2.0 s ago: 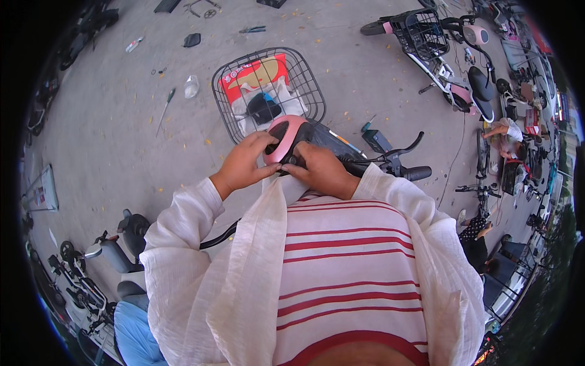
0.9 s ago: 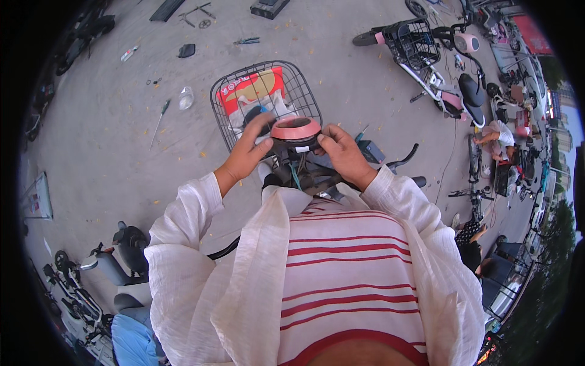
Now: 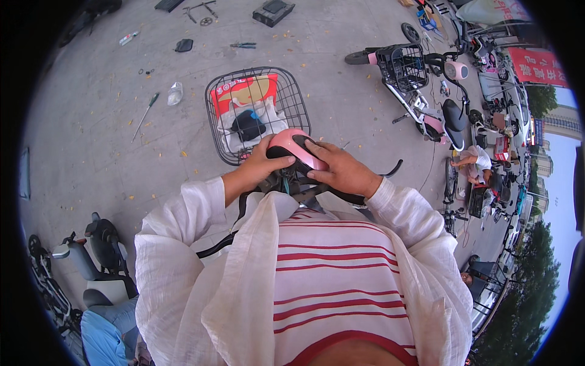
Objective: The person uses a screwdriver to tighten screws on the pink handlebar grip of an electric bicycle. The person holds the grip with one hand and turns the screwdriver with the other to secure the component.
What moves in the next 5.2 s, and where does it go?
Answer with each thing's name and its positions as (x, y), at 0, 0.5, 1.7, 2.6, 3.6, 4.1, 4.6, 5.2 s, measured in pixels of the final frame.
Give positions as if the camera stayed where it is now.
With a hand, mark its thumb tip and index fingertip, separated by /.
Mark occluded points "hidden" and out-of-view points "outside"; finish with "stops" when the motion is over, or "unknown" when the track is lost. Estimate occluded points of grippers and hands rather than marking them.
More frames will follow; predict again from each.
pink and black handlebar display housing: (296, 149) (292, 149) (298, 148) (299, 148) (282, 148) (275, 147) (274, 151) (264, 152)
left hand: (294, 160)/(281, 138) (294, 152)/(282, 139) (298, 167)/(282, 138) (285, 158)/(291, 137) (248, 150)/(275, 145) (261, 162)/(258, 140) (260, 158)/(254, 156) (242, 157)/(241, 141)
right hand: (312, 176)/(308, 142) (314, 167)/(310, 142) (308, 176)/(313, 155) (311, 172)/(305, 139) (306, 160)/(298, 130) (288, 148)/(282, 135) (273, 170)/(291, 159) (272, 174)/(277, 159)

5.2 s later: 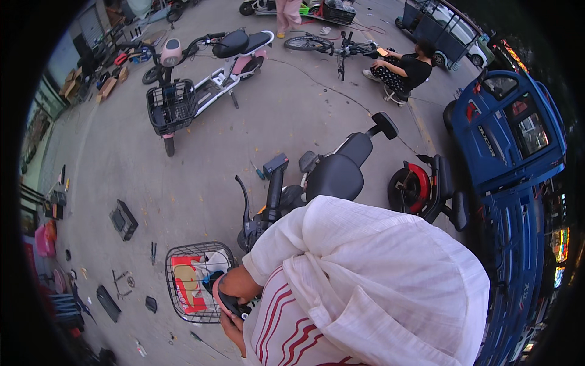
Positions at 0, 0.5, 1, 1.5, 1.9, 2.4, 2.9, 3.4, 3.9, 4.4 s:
pink and black handlebar display housing: (229, 298) (226, 300) (220, 290) (221, 287) (223, 296) stops
left hand: (231, 314)/(221, 308) (222, 310)/(218, 305) (219, 302)/(215, 298) (232, 312)/(219, 304) (230, 312)/(218, 308) (235, 315)/(216, 305) (230, 310)/(216, 302) (226, 308)/(218, 303) (233, 308)/(217, 302) (238, 303)/(219, 295)
right hand: (244, 301)/(233, 292) (233, 303)/(221, 290) (234, 315)/(221, 298) (231, 314)/(225, 300) (229, 312)/(229, 302) (232, 306)/(233, 298) (232, 305)/(235, 300) (227, 302)/(230, 295) (232, 305)/(230, 294) (233, 306)/(229, 294)

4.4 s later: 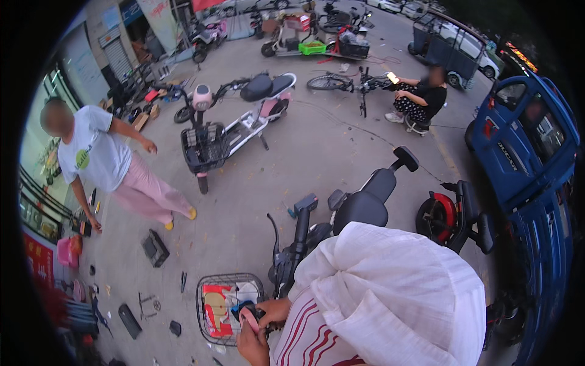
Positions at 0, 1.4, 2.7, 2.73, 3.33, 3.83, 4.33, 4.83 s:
pink and black handlebar display housing: (251, 319) (249, 317) (250, 316) (250, 316) (252, 316) (252, 308) (256, 301) (255, 305)
left hand: (264, 327)/(246, 319) (249, 332)/(239, 322) (253, 327)/(245, 324) (253, 327)/(245, 324) (250, 326)/(244, 324) (247, 332)/(244, 317) (273, 321)/(248, 319) (260, 327)/(253, 321)
right hand: (258, 328)/(255, 318) (251, 307)/(253, 308) (254, 305)/(257, 310) (254, 305)/(257, 310) (252, 303)/(255, 310) (244, 284)/(247, 296) (246, 272)/(248, 277) (236, 282)/(246, 285)

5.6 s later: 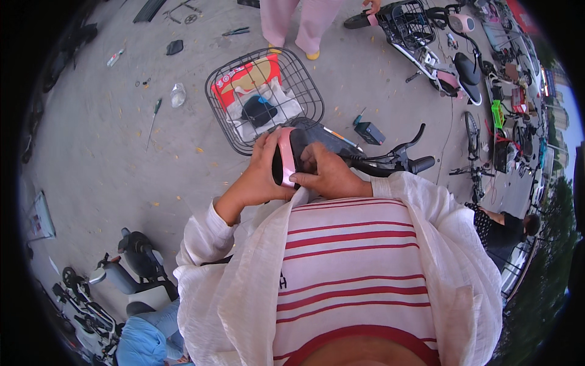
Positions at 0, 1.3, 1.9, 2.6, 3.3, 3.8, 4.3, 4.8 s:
pink and black handlebar display housing: (289, 156) (287, 152) (291, 146) (298, 143) (290, 147) (284, 147) (291, 151) (291, 151)
left hand: (292, 191)/(279, 129) (280, 182)/(278, 127) (277, 163)/(268, 123) (287, 157)/(268, 121) (249, 120)/(253, 126) (246, 106)/(248, 119) (225, 105)/(212, 88) (184, 281)/(169, 270)
right hand: (294, 179)/(305, 161) (288, 184)/(301, 173) (306, 177)/(305, 166) (305, 168)/(306, 137) (345, 260)/(345, 255) (303, 291)/(300, 290) (328, 292)/(324, 292) (342, 288)/(338, 287)

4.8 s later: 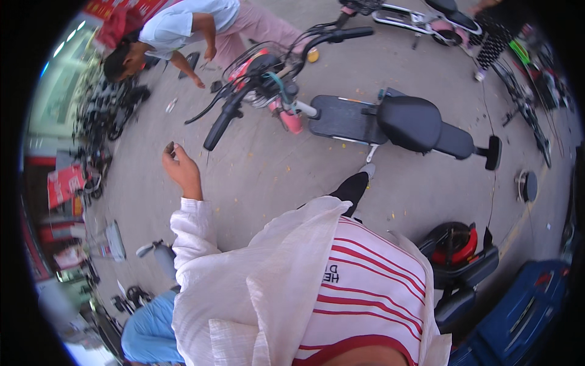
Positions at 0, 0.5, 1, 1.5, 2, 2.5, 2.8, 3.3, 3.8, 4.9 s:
long green-handled screwdriver: (211, 143) (211, 143) (211, 143) (211, 143) (211, 143) (211, 143) (211, 143) (213, 85) (217, 94) (326, 65)
left hand: (177, 145)/(173, 144) (204, 180)/(206, 179) (171, 158)/(175, 156) (182, 89)/(181, 95) (191, 58)/(194, 68) (205, 70)/(203, 80) (209, 74)/(206, 84) (208, 62)/(210, 68) (209, 63)/(213, 68) (248, 58)/(252, 69)
right hand: (401, 261)/(398, 262) (411, 217)/(411, 218) (219, 115)/(215, 100) (219, 115)/(218, 103) (305, 102)/(302, 94) (351, 103)/(347, 99) (342, 97)/(339, 94) (310, 86)/(310, 83) (310, 105)/(312, 103) (361, 111)/(373, 112)

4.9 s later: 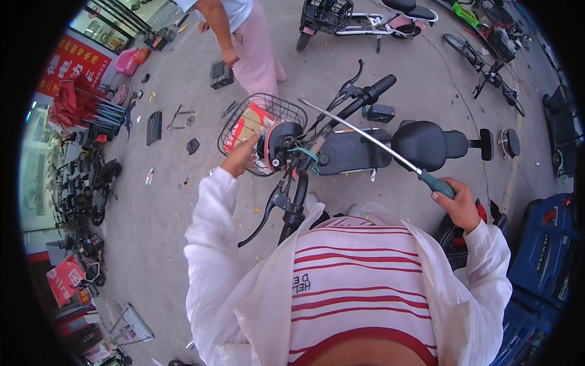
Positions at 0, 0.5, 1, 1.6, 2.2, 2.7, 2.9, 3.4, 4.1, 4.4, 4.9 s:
pink and black handlebar display housing: (280, 145) (279, 143) (277, 143) (278, 140) (279, 137) (279, 136) (280, 136) (280, 138) (281, 137) (281, 137) (286, 135)
long green-handled screwdriver: (377, 143) (355, 168) (354, 177) (359, 164) (354, 165) (351, 167) (353, 161) (362, 160) (360, 161) (359, 158) (371, 135)
left hand: (256, 132)/(258, 140) (277, 143)/(270, 134) (281, 148)/(265, 131) (283, 148)/(264, 133) (285, 149)/(266, 128) (285, 146)/(266, 130) (283, 142)/(266, 131) (286, 146)/(268, 129) (289, 152)/(269, 126) (289, 152)/(269, 125) (294, 151)/(276, 123)
right hand: (432, 196)/(435, 189) (411, 200)/(411, 196) (413, 202)/(411, 208) (412, 204)/(404, 176) (415, 198)/(403, 170) (403, 197)/(394, 180) (408, 194)/(398, 170) (419, 193)/(410, 168) (413, 194)/(405, 170) (414, 192)/(405, 167) (424, 149)/(406, 124)

